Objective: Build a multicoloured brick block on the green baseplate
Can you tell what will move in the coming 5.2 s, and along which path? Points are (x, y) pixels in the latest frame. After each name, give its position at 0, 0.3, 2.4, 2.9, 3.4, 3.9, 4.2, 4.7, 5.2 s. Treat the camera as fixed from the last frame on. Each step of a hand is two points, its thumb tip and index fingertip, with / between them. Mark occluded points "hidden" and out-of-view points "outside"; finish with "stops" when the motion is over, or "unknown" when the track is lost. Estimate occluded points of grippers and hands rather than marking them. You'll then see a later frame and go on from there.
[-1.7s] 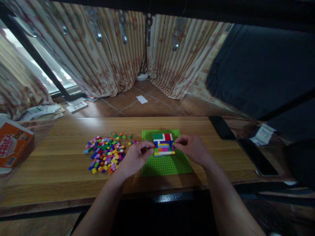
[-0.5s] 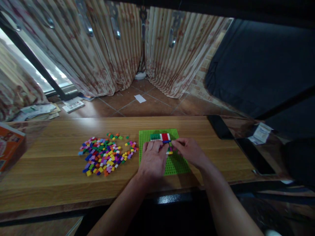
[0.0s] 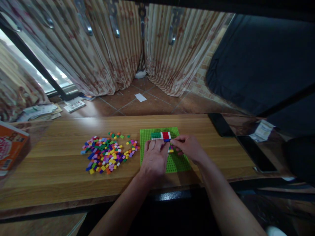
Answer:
left hand: (167, 154)/(170, 144) (159, 150)/(162, 141) (158, 147)/(162, 148) (167, 145)/(168, 144) (169, 145)/(167, 146) (166, 145)/(168, 140) (165, 145)/(167, 138) (163, 144)/(165, 136) (105, 139)/(108, 132)
right hand: (170, 141)/(171, 145) (169, 140)/(173, 147) (200, 121)/(196, 125) (177, 135)/(174, 139) (172, 139)/(168, 142) (169, 138)/(167, 141) (168, 140)/(166, 141) (168, 139)/(167, 142) (175, 135)/(173, 138)

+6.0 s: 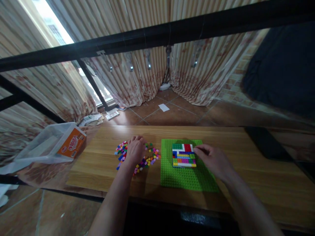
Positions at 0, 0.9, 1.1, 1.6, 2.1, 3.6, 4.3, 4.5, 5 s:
left hand: (143, 146)/(146, 144) (182, 155)/(184, 154) (173, 151)/(177, 147) (145, 149)/(144, 150) (136, 145)/(140, 142) (188, 157)/(191, 160) (189, 158)/(190, 152) (191, 158)/(191, 155) (187, 157)/(188, 158)

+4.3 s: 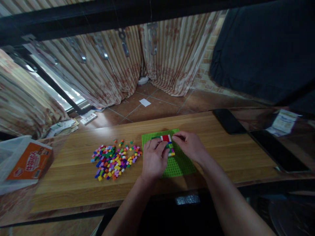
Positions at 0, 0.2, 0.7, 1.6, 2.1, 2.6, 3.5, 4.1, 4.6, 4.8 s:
left hand: (167, 149)/(168, 144) (169, 149)/(169, 146) (166, 149)/(167, 149) (166, 148)/(167, 145) (165, 149)/(167, 145) (164, 149)/(166, 143) (110, 151)/(114, 149) (99, 156)/(103, 151) (107, 159)/(113, 153) (109, 157)/(114, 152)
right hand: (173, 137)/(171, 138) (174, 137)/(172, 138) (174, 137)/(171, 138) (172, 141)/(169, 141) (170, 142)/(169, 141) (168, 144)/(168, 144) (179, 135)/(179, 136) (173, 136)/(174, 137) (171, 137)/(172, 137) (171, 137)/(172, 137)

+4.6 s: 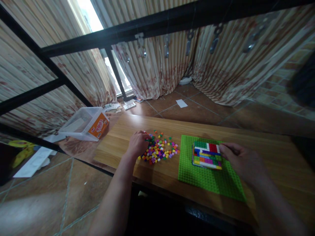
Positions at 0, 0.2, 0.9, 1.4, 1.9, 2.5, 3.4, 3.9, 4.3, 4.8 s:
small green brick: hidden hidden (186, 140) (199, 145) (203, 152) hidden hidden hidden hidden hidden
left hand: (147, 143)/(151, 140) (148, 142)/(152, 139) (186, 143)/(188, 142) (200, 146)/(201, 141) (202, 154)/(207, 154) (205, 158)/(210, 156) (206, 159)/(208, 157) (193, 151)/(197, 150) (157, 141)/(160, 144) (170, 154)/(171, 154)
right hand: (220, 146)/(219, 148) (220, 146)/(219, 148) (208, 143)/(202, 141) (214, 143)/(210, 142) (213, 152)/(211, 152) (214, 154)/(212, 152) (213, 150)/(213, 144) (219, 147)/(218, 145) (223, 147)/(222, 146) (219, 147)/(218, 147)

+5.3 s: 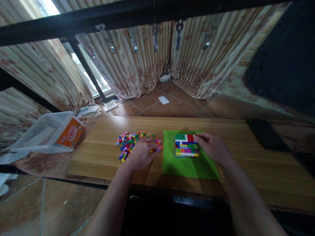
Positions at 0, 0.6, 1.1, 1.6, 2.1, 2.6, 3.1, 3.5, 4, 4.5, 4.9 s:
small lilac brick: hidden hidden hidden hidden hidden hidden hidden (157, 139) (161, 145) (155, 140) (175, 143)
small orange brick: hidden hidden hidden hidden hidden hidden hidden (160, 138) (163, 142) (154, 150) hidden
left hand: (159, 151)/(159, 152) (187, 147)/(188, 147) (187, 147)/(186, 143) (187, 147)/(185, 143) (188, 149)/(186, 144) (134, 133)/(137, 129) (134, 136)/(135, 135) (159, 140)/(158, 140) (163, 145)/(162, 146) (157, 142)/(157, 140) (173, 145)/(174, 145)
right hand: (195, 137)/(194, 137) (195, 137)/(193, 136) (195, 137)/(193, 136) (187, 142)/(191, 133) (187, 142)/(190, 134) (189, 141)/(192, 137) (188, 141)/(190, 138) (182, 136)/(181, 133) (162, 143)/(161, 146) (158, 151)/(152, 149) (191, 134)/(186, 136)

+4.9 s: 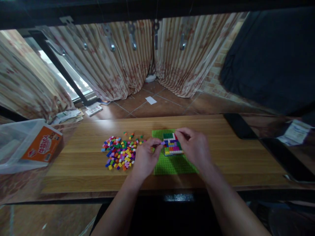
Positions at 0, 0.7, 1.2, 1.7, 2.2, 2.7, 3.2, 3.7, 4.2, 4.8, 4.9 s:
small lilac brick: (163, 143) (173, 142) (172, 141) (171, 143) stops
small lilac brick: hidden hidden hidden hidden hidden hidden (140, 148) (157, 148) (155, 151) (152, 155) (152, 155)
left hand: (161, 145)/(163, 145) (175, 146)/(172, 149) (171, 146)/(172, 148) (170, 147)/(171, 149) (130, 151)/(134, 151) (122, 161)/(126, 158) (139, 151)/(141, 151) (156, 152)/(159, 152) (139, 153)/(143, 151) (109, 159)/(110, 158) (107, 157)/(108, 157)
right hand: (177, 133)/(173, 135) (190, 133)/(186, 135) (175, 137)/(181, 129) (173, 141)/(178, 131) (172, 141)/(178, 132) (175, 138)/(179, 132) (177, 134)/(178, 131) (181, 134)/(181, 131) (179, 135)/(180, 134) stops

